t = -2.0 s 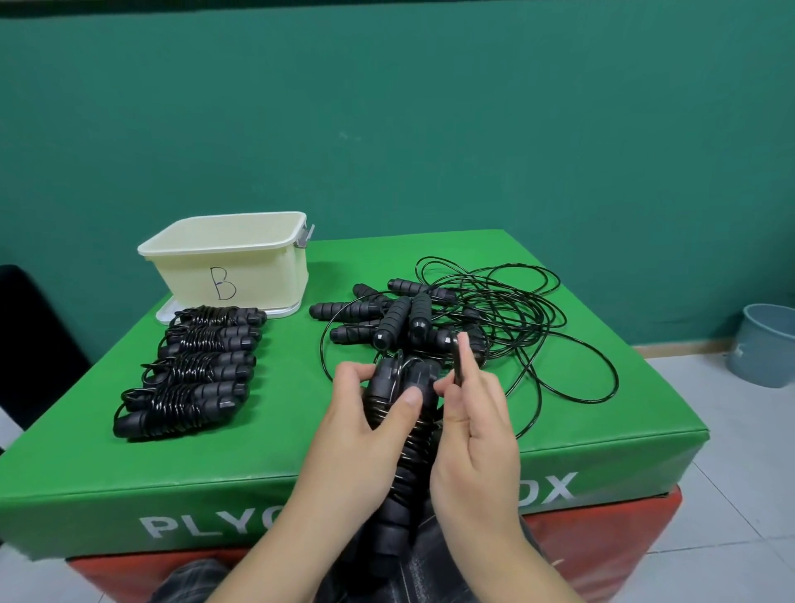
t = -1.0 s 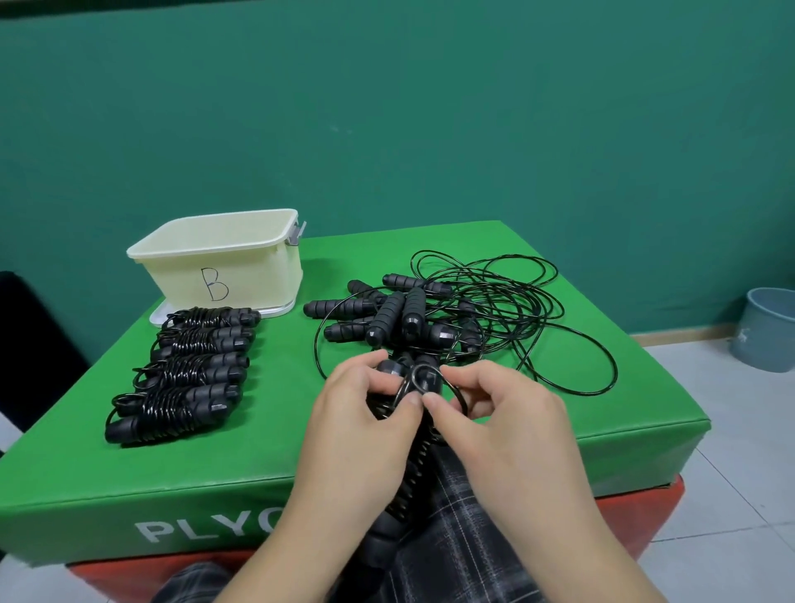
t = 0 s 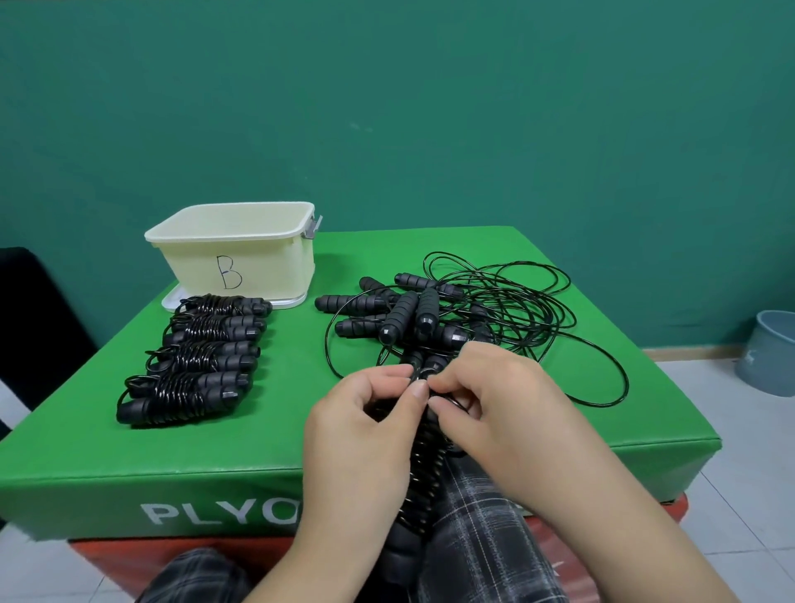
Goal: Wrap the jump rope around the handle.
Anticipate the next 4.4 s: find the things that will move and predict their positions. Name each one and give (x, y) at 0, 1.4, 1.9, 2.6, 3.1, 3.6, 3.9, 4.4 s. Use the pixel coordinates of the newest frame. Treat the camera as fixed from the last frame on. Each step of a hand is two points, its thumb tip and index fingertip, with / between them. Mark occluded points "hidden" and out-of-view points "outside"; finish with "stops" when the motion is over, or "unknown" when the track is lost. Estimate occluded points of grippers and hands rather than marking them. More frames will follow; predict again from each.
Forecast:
black jump rope: (419, 470) (408, 473) (416, 477) (380, 464) (325, 406) (315, 411) (317, 404) (322, 398)
left hand: (421, 385)/(424, 392) (384, 385)/(394, 350) (400, 403)/(405, 349) (349, 380)/(358, 370) (298, 346)/(291, 337) (279, 349)/(267, 354) (284, 361)/(273, 371) (299, 365)/(271, 418)
right hand: (423, 390)/(417, 393) (421, 384)/(394, 368) (405, 397)/(392, 376) (369, 375)/(386, 351) (299, 409)/(333, 326) (302, 413)/(291, 358) (307, 404)/(295, 355) (309, 400)/(310, 327)

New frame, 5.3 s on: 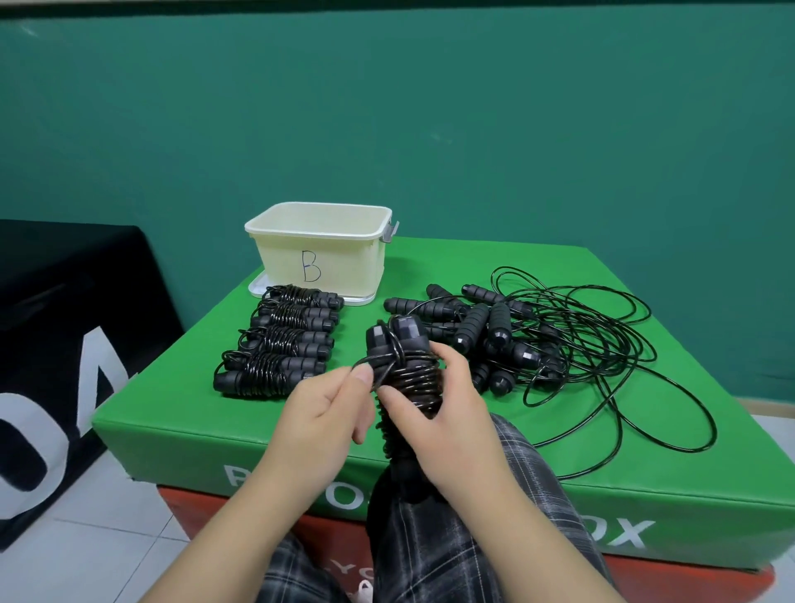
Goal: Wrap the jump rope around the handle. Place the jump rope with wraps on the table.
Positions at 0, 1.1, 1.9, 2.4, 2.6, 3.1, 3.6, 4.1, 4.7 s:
black jump rope: (407, 392) (313, 281) (307, 286) stops
black jump rope: (486, 327) (486, 327) (482, 323) (485, 315) (482, 328) (493, 336) (500, 342) (536, 336) outside
left hand: (370, 363)/(360, 428) (287, 263)/(298, 275) (478, 334)/(485, 349) (469, 367)/(472, 325) (464, 387)/(468, 342) (471, 402)/(497, 354) (482, 419)/(497, 380) (455, 367)/(492, 369) (601, 281)/(598, 230)
right hand: (375, 389)/(419, 337) (409, 332)/(413, 319) (483, 325)/(498, 319) (476, 345)/(485, 314) (444, 343)/(481, 316) (433, 345)/(506, 307) (436, 367)/(494, 351) (496, 369)/(528, 333) outside

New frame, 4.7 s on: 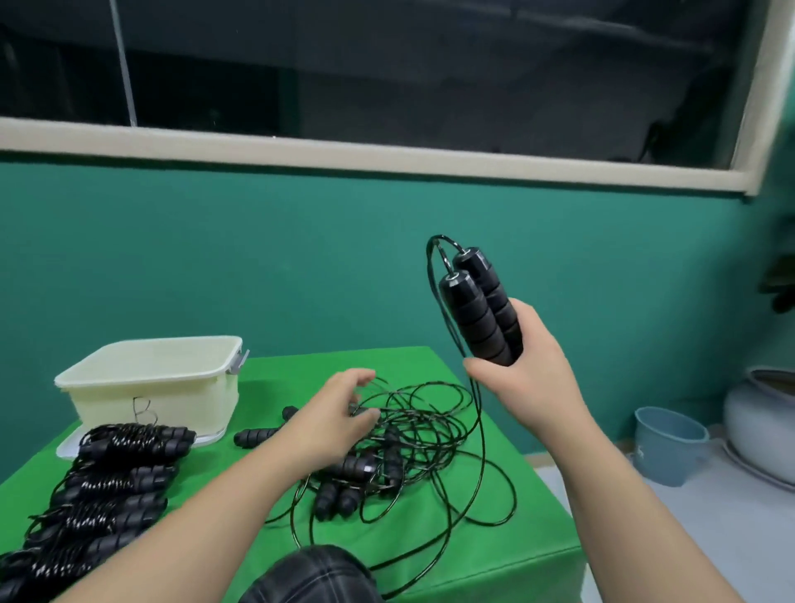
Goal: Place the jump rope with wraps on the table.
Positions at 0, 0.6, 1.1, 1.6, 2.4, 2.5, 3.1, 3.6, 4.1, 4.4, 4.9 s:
black jump rope: (484, 317) (538, 252) (515, 326) (443, 370) (343, 421) (311, 441) (272, 528) (263, 523) (247, 538) (238, 539) (212, 556)
left hand: (382, 408)/(378, 366) (381, 262)/(384, 274) (168, 239)/(182, 281) (103, 135)/(100, 182) (245, 393)/(245, 392) (253, 388)/(258, 374) (290, 476)/(260, 475) (256, 475)/(234, 479) (232, 445)/(198, 474) (180, 411)/(146, 454) (183, 466)/(171, 491)
right hand: (470, 364)/(479, 326) (489, 300)/(526, 251) (473, 349)/(502, 329) (411, 393)/(439, 373) (324, 457)/(356, 424) (292, 477)/(327, 441) (235, 582)/(296, 512) (232, 573)/(280, 507) (238, 584)/(270, 515) (243, 587)/(264, 521) (244, 596)/(259, 523)

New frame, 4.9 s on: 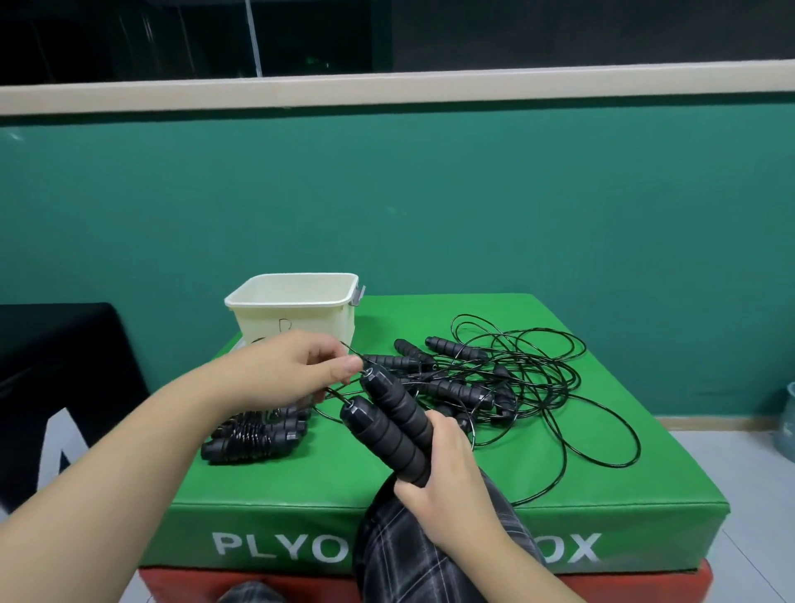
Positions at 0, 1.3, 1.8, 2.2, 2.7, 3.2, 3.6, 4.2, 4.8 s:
black jump rope: (395, 430) (438, 405) (442, 407) (419, 420) (372, 464) (369, 460) (372, 427) (382, 419) (408, 395)
left hand: (364, 359)/(348, 381) (404, 449)/(404, 416) (429, 471)/(446, 436) (394, 485)/(392, 459) (339, 369)/(313, 369) (357, 372)/(360, 418) (409, 459)/(395, 487) (385, 474)/(385, 494) (405, 421)/(403, 446)
right hand: (399, 473)/(408, 420) (419, 442)/(448, 400) (416, 432)/(438, 407) (414, 457)/(414, 423) (398, 489)/(390, 430) (394, 516)/(400, 452) (402, 458)/(416, 431) (399, 456)/(408, 417) (394, 442)/(419, 413)

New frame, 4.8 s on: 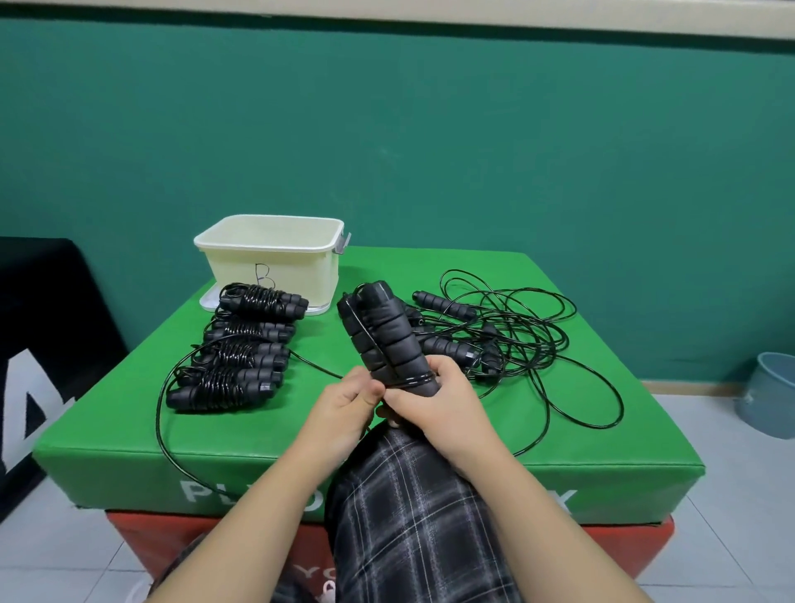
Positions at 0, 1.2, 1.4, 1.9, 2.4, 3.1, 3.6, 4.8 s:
black jump rope: (391, 348) (352, 357) (357, 361) (333, 361) (363, 355) (356, 362) (335, 368) (340, 373)
left hand: (387, 376)/(383, 400) (338, 389)/(336, 386) (353, 377)/(357, 388) (343, 378)/(340, 411) (352, 386)/(358, 369) (339, 382)/(331, 385) (329, 382)/(329, 416) (320, 401)/(296, 426)
right hand: (373, 397)/(402, 367) (360, 379)/(367, 361) (384, 375)/(377, 361) (348, 408)/(364, 343) (343, 396)/(383, 340) (355, 395)/(358, 362) (365, 385)/(360, 355) (332, 407)/(342, 357)

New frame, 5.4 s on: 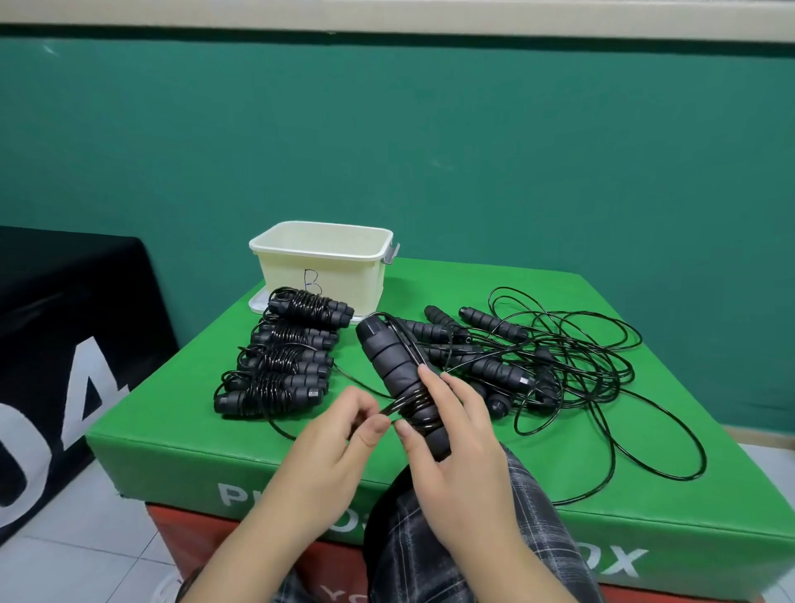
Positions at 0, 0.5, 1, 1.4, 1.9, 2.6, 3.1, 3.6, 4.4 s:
black jump rope: (405, 385) (421, 380) (424, 382) (408, 382) (396, 384) (419, 381) (411, 388) (416, 382) (410, 393)
left hand: (389, 417)/(383, 426) (399, 414)/(397, 421) (411, 396)/(409, 397) (407, 399)/(401, 434) (387, 387)/(386, 432) (393, 409)/(390, 408) (405, 404)/(401, 445) (400, 407)/(415, 412) (397, 409)/(376, 458)
right hand: (398, 426)/(423, 360) (412, 419)/(432, 358) (420, 423)/(440, 363) (443, 402)/(438, 368) (386, 439)/(423, 359) (423, 422)/(444, 366) (448, 401)/(436, 378) (400, 418)/(449, 357) (454, 405)/(439, 380)

